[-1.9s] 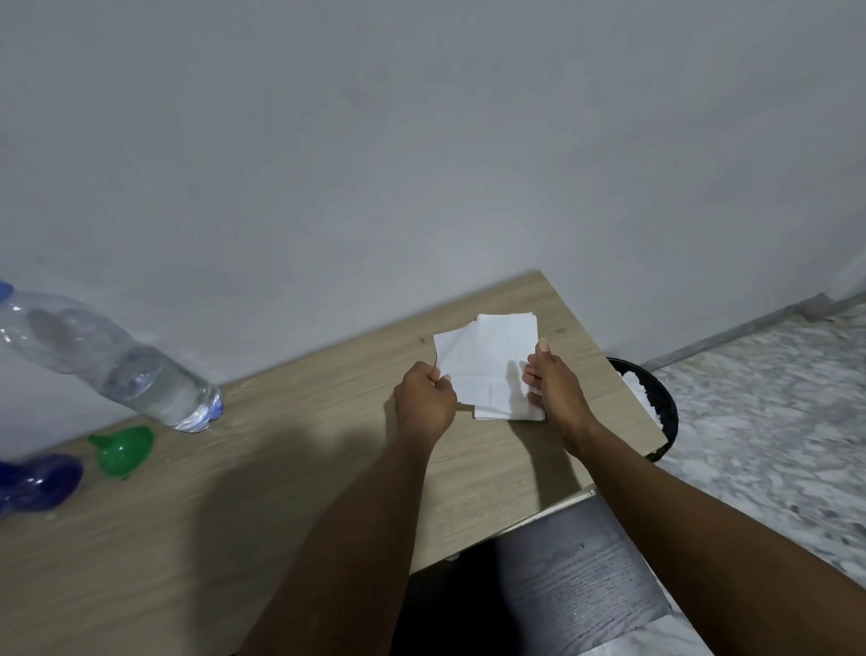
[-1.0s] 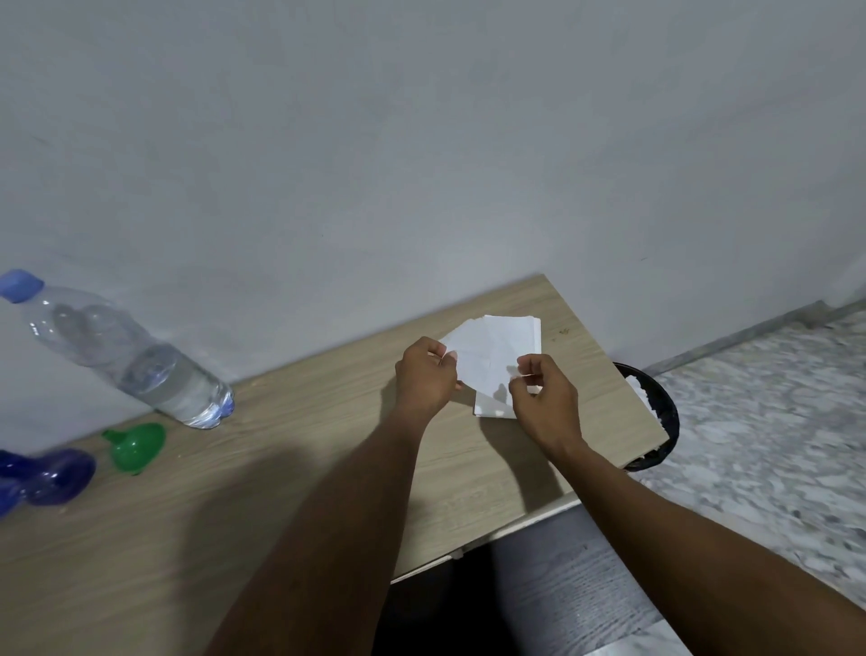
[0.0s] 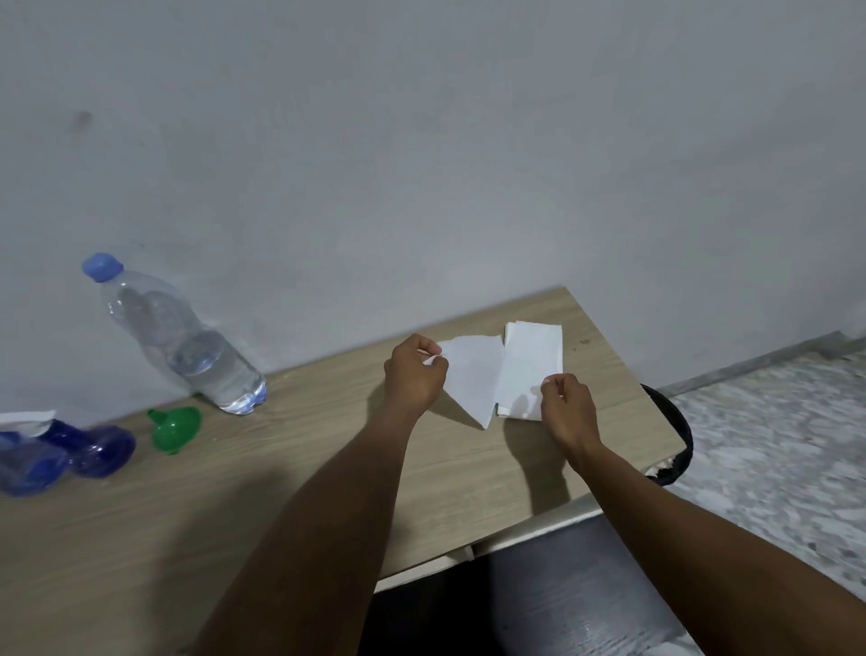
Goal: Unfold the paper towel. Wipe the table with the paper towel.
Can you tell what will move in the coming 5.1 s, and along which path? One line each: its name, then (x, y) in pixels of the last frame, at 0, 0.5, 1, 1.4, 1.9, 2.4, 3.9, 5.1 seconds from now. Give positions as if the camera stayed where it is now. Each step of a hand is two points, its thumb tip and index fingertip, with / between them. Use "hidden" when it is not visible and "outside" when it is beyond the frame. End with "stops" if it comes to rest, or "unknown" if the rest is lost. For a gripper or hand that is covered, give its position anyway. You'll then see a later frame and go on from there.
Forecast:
white paper towel sheet: (471, 375) (359, 440) (181, 510) (88, 549) (55, 578) outside outside (131, 510)
left hand: (440, 362)/(443, 356) (330, 396)/(336, 386) (138, 517)/(125, 485) (35, 549)/(46, 529) outside outside outside outside
right hand: (548, 381)/(540, 385) (411, 409)/(409, 411) (252, 469)/(241, 447) (131, 533)/(113, 510) (85, 546)/(85, 531) (36, 567)/(56, 551) outside (111, 512)/(149, 476)

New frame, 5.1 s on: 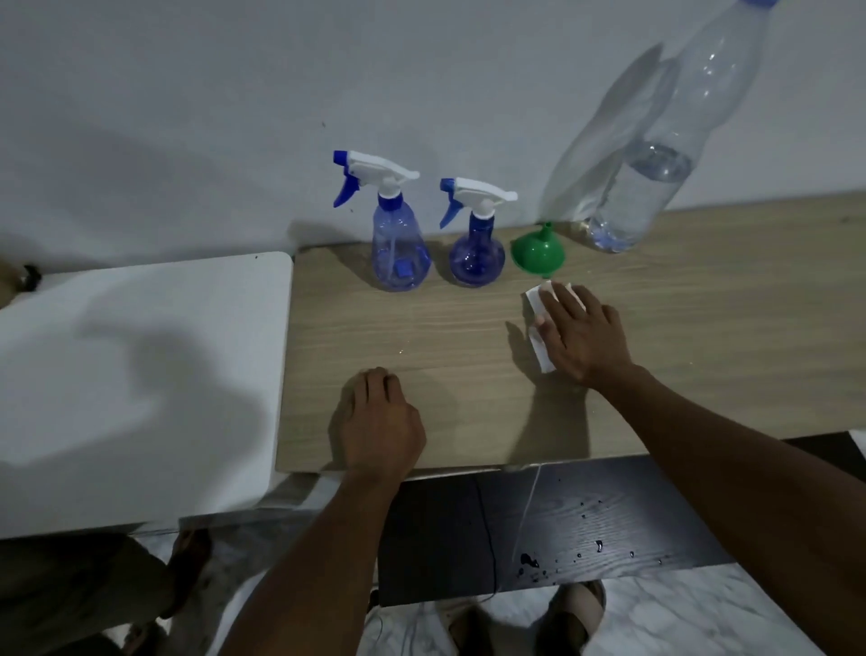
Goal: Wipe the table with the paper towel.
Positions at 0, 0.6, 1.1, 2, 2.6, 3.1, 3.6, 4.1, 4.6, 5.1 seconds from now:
white paper towel sheet: (544, 322) (559, 336) (392, 317) (466, 385) (690, 351) (746, 369) (555, 391) (405, 395) (354, 423) (368, 511)
left hand: (400, 418)/(387, 394) (381, 417)/(371, 395) (319, 447)/(316, 415) (420, 465)/(401, 431) (562, 452)/(533, 417) (532, 466)/(509, 425) (347, 497)/(344, 451) (296, 514)/(299, 452) (295, 511)/(299, 452) (313, 539)/(312, 476)
right hand: (543, 317)/(547, 292) (503, 346)/(559, 333) (344, 355)/(381, 314) (466, 461)/(456, 396) (673, 406)/(666, 353) (669, 378)/(720, 360) (475, 404)/(534, 379) (377, 436)/(396, 383) (353, 460)/(362, 405) (389, 509)/(371, 495)

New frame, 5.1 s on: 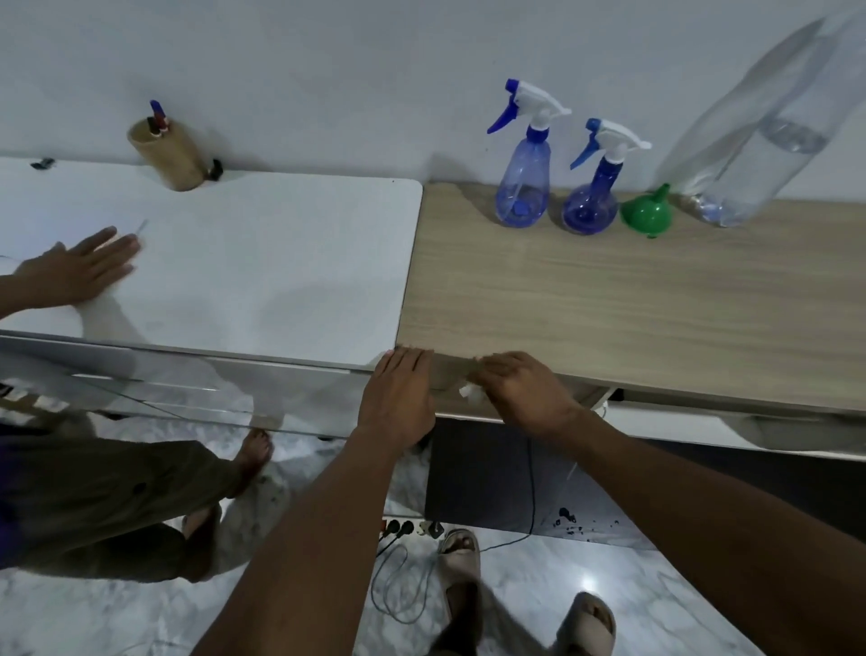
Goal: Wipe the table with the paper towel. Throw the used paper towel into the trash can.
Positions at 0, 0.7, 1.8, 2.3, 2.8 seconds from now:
white paper towel sheet: (468, 390) outside outside outside outside
left hand: (421, 400)/(427, 353) outside outside outside outside
right hand: (488, 390)/(471, 379) outside outside outside outside

